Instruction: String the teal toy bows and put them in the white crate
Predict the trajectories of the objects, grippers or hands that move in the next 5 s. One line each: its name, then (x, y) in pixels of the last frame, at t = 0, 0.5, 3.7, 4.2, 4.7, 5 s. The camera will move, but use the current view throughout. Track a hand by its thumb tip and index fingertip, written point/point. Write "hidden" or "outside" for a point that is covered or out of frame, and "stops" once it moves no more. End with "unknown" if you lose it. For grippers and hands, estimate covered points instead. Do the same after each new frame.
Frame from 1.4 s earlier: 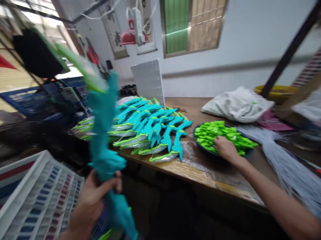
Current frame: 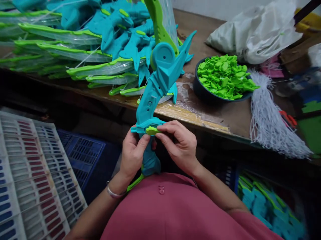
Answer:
teal and green toy bow: (147, 127) (149, 128) (35, 137) (69, 115) (88, 103) (130, 106)
small green plastic cap: hidden hidden hidden hidden (226, 89) (185, 101)
left hand: (150, 133)/(148, 128) (155, 132)/(152, 130) (68, 161)/(86, 130) unknown

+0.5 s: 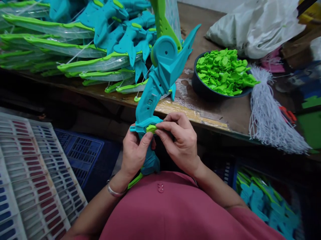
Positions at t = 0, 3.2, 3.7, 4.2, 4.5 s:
teal and green toy bow: (146, 126) (16, 138) (57, 114) (79, 101) (126, 104)
small green plastic cap: hidden hidden hidden (225, 85) (183, 97)
left hand: (152, 131)/(149, 128) (54, 163)/(76, 130) unknown

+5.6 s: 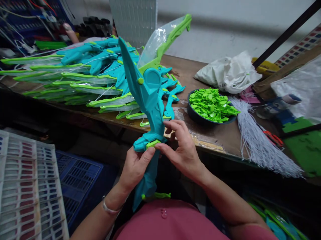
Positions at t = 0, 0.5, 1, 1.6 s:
teal and green toy bow: (149, 141) (154, 148) (155, 152) (151, 153)
small green plastic cap: (153, 143) (156, 152) (156, 156) (152, 158)
left hand: (154, 147)/(159, 141) (158, 152)/(165, 150) (158, 156)/(164, 152) (154, 157)/(161, 151)
right hand: (156, 143)/(161, 124) (158, 155)/(160, 136) (161, 157)/(164, 137) (154, 158)/(162, 142)

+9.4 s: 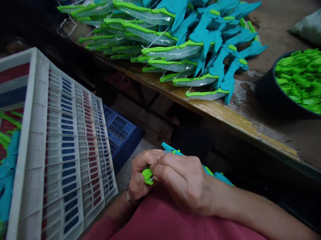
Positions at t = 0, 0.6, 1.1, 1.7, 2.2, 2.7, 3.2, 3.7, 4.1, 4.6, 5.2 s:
teal and green toy bow: (193, 167) (195, 168) (184, 166) (190, 172) (177, 164) (182, 160) (183, 163) (183, 161) (182, 161) (184, 161) (190, 160)
white bowstring: (152, 177) (188, 166) (218, 157) (176, 151) (216, 154) (213, 154) (218, 159) (218, 155) (219, 155) (220, 155) (219, 152)
left hand: (144, 173)/(155, 177) (143, 172)/(153, 176) (145, 155)/(160, 149) (154, 145)/(157, 149) (156, 142)/(160, 144) (153, 139)/(158, 144) (155, 137)/(157, 147) (159, 136)/(159, 145) (160, 137)/(161, 145) (160, 134)/(159, 146) (158, 134)/(156, 146)
right hand: (160, 173)/(158, 185) (157, 182)/(156, 188) (160, 156)/(155, 149) (181, 134)/(174, 139) (159, 140)/(158, 139) (151, 142)/(162, 142) (160, 140)/(162, 143) (164, 137)/(165, 138) (165, 138)/(161, 139) (167, 137)/(165, 140) (161, 139)/(160, 141)

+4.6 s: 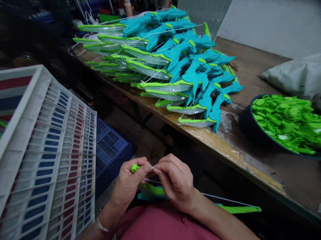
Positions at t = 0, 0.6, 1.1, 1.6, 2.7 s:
teal and green toy bow: (173, 197) (179, 197) (179, 197) (180, 197) (189, 202)
white bowstring: (208, 195) (207, 191) (206, 189) (208, 189) (219, 194)
left hand: (151, 163)/(149, 176) (148, 163)/(146, 176) (147, 161)/(143, 175) (147, 160)/(143, 176) (149, 154)/(144, 167)
right hand: (157, 169)/(154, 173) (150, 171)/(149, 173) (158, 169)/(156, 174) (161, 169)/(159, 174) (176, 174)/(175, 181)

